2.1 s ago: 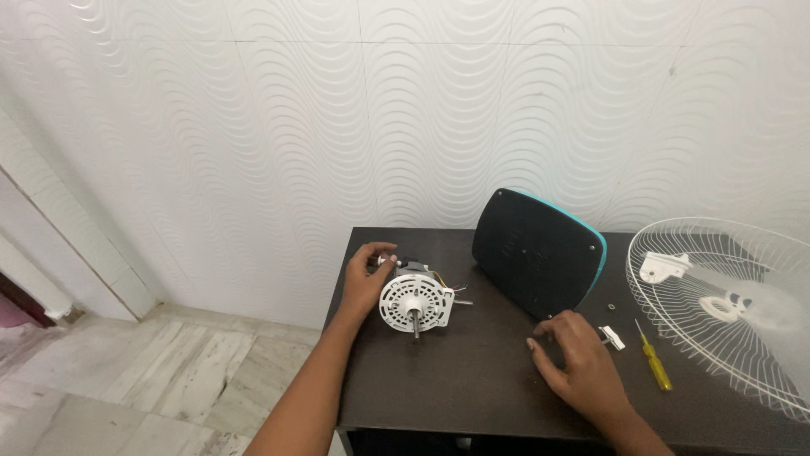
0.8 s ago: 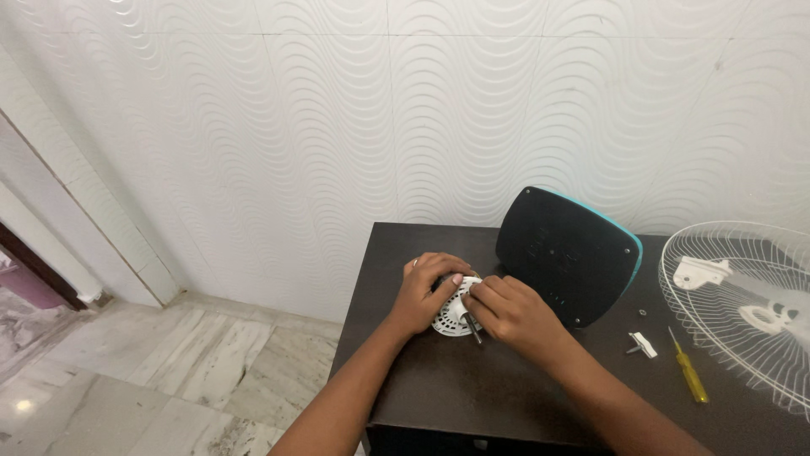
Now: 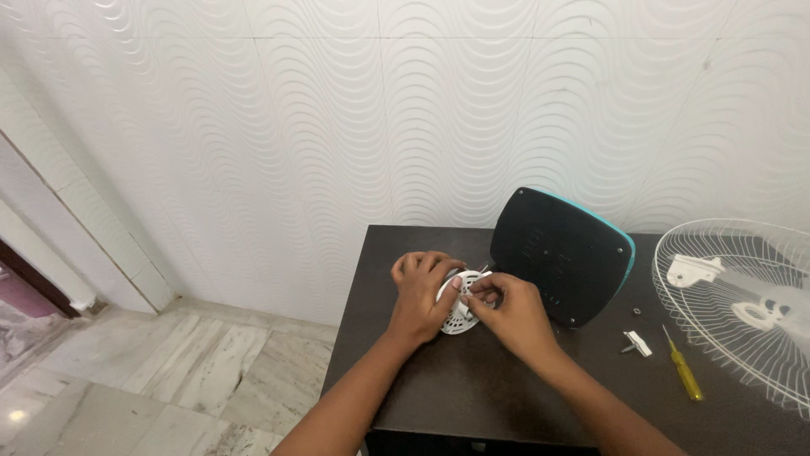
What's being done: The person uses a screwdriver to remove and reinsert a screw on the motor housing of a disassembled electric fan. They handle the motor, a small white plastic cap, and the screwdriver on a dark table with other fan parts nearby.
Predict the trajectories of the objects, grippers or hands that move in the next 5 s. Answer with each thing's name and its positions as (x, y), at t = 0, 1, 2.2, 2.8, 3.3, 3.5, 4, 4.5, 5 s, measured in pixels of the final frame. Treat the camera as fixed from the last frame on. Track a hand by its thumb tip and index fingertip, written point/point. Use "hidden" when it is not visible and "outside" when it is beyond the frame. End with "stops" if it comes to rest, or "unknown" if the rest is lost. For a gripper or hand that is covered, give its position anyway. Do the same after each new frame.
yellow screwdriver: (682, 369) (682, 369) (507, 270) (479, 274) (516, 275) (504, 286) (498, 286) (538, 296) (514, 307)
right hand: (468, 299)/(474, 290) (665, 368)/(681, 367) (485, 263)/(497, 272) (466, 246)/(486, 266) (494, 271)/(495, 284) (479, 295)/(487, 288) (476, 287)/(482, 282) (540, 267)/(529, 282) (511, 309)/(502, 296)

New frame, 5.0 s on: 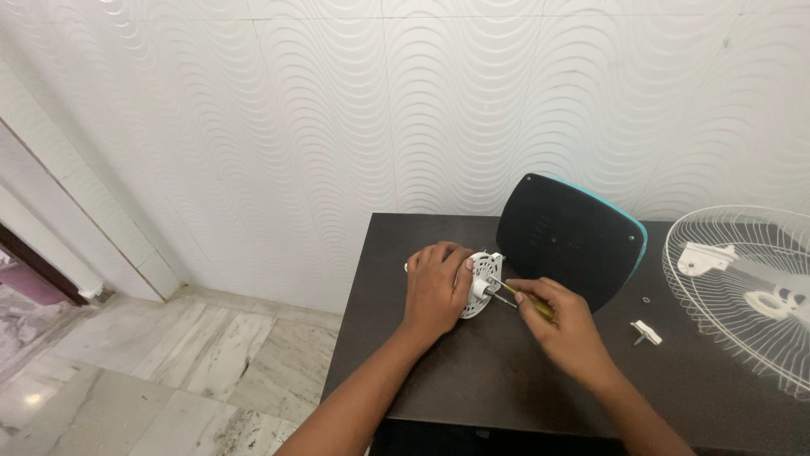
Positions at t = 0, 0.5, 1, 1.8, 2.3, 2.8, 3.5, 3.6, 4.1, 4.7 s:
yellow screwdriver: (523, 296) (519, 301) (501, 292) (498, 291) (495, 293) (494, 293) (493, 291) (491, 293) (506, 291) (519, 297)
left hand: (468, 263)/(472, 254) (468, 263)/(473, 255) (466, 262)/(472, 255) (464, 261)/(471, 256) (468, 260)/(470, 256) (460, 258)/(470, 259) (459, 258)/(469, 258) (463, 260)/(471, 258) (469, 262)/(469, 245) (481, 294)/(481, 249)
right hand: (518, 298)/(508, 285) (505, 297)/(499, 288) (513, 292)/(497, 286) (505, 297)/(493, 288) (504, 300)/(495, 295) (495, 301)/(489, 299) (497, 299)/(490, 294) (494, 301)/(489, 295) (507, 296)/(502, 292) (506, 299)/(507, 288)

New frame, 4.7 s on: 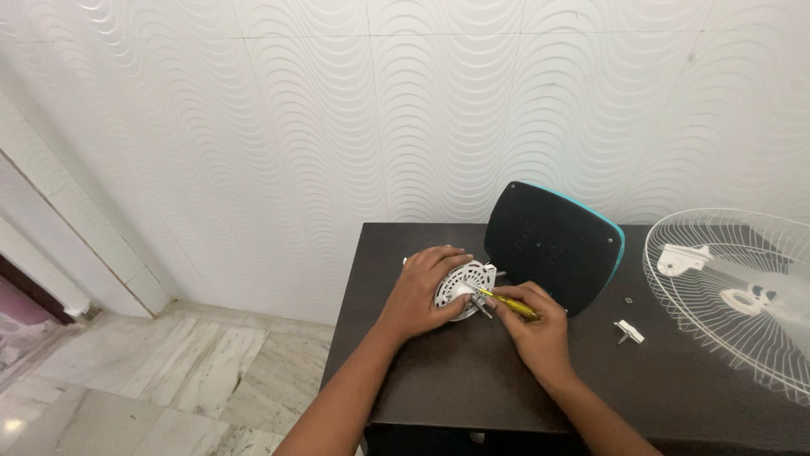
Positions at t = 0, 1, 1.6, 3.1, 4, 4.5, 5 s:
white fan motor: (462, 289) (465, 292) (468, 289) (457, 277) (438, 264) (452, 272) (454, 276)
yellow screwdriver: (506, 301) (474, 263) (484, 258) (496, 271) (518, 296) (508, 279) hidden
small metal screw: hidden hidden hidden hidden (490, 285) (475, 268) (468, 273)
left hand: (469, 299)/(469, 256) (486, 334)/(473, 264) (483, 323)/(472, 265) (468, 298)/(457, 250) (446, 270)/(439, 254) (463, 284)/(454, 265) (466, 290)/(458, 268)
right hand: (494, 303)/(494, 293) (456, 221)/(480, 238) (465, 216)/(491, 233) (477, 269)/(482, 265) (491, 286)/(495, 283) (479, 272)/(481, 265) (475, 283)/(480, 273)

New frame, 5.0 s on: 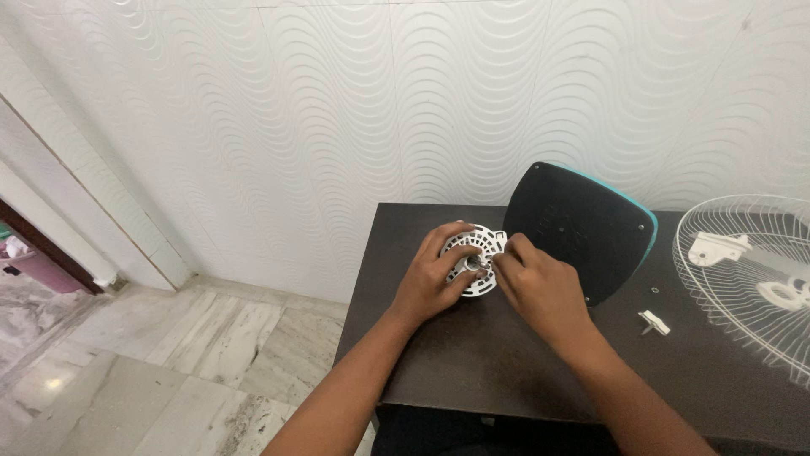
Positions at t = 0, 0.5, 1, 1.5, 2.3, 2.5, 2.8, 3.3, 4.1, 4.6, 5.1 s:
right hand: (496, 269)/(501, 259) (489, 265)/(493, 258) (495, 265)/(498, 261) (497, 262)/(496, 259) (485, 265)/(488, 260) (484, 276)/(490, 264) (484, 275)/(490, 265) (485, 270)/(490, 263) (529, 247)/(533, 272) (532, 262)/(541, 260) (523, 276)/(521, 256)

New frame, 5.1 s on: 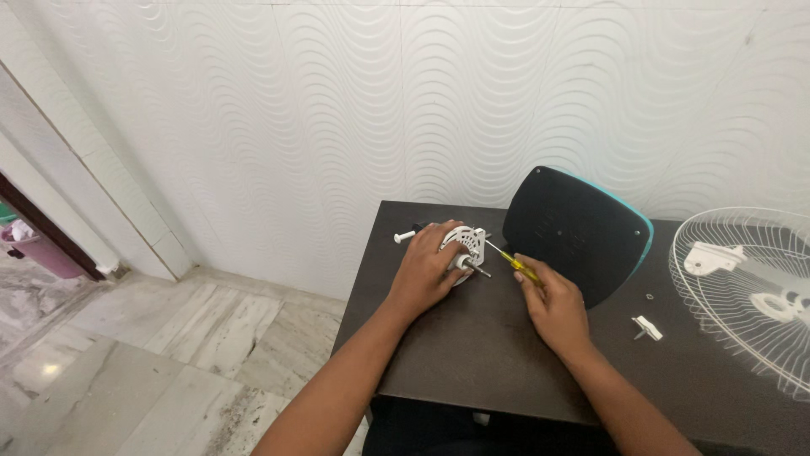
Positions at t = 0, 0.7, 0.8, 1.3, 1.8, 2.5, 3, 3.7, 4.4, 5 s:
yellow screwdriver: (515, 263) (514, 276) (513, 277) (510, 278) (511, 281) (511, 280) (510, 279) (512, 279) (494, 270) (501, 278)
left hand: (469, 272)/(463, 250) (474, 277)/(468, 256) (474, 278)/(468, 257) (475, 278)/(469, 258) (476, 278)/(470, 259) (477, 280)/(472, 259) (475, 281)/(472, 259) (465, 282)/(477, 250) (490, 231)/(463, 228) (483, 231)/(465, 235)
right hand: (519, 276)/(518, 257) (515, 280)/(512, 269) (514, 281)/(512, 270) (505, 292)/(518, 270) (512, 288)/(518, 277) (506, 286)/(517, 277) (507, 289)/(519, 273) (509, 285)/(518, 271) (504, 281)/(506, 270) (502, 287)/(502, 273)

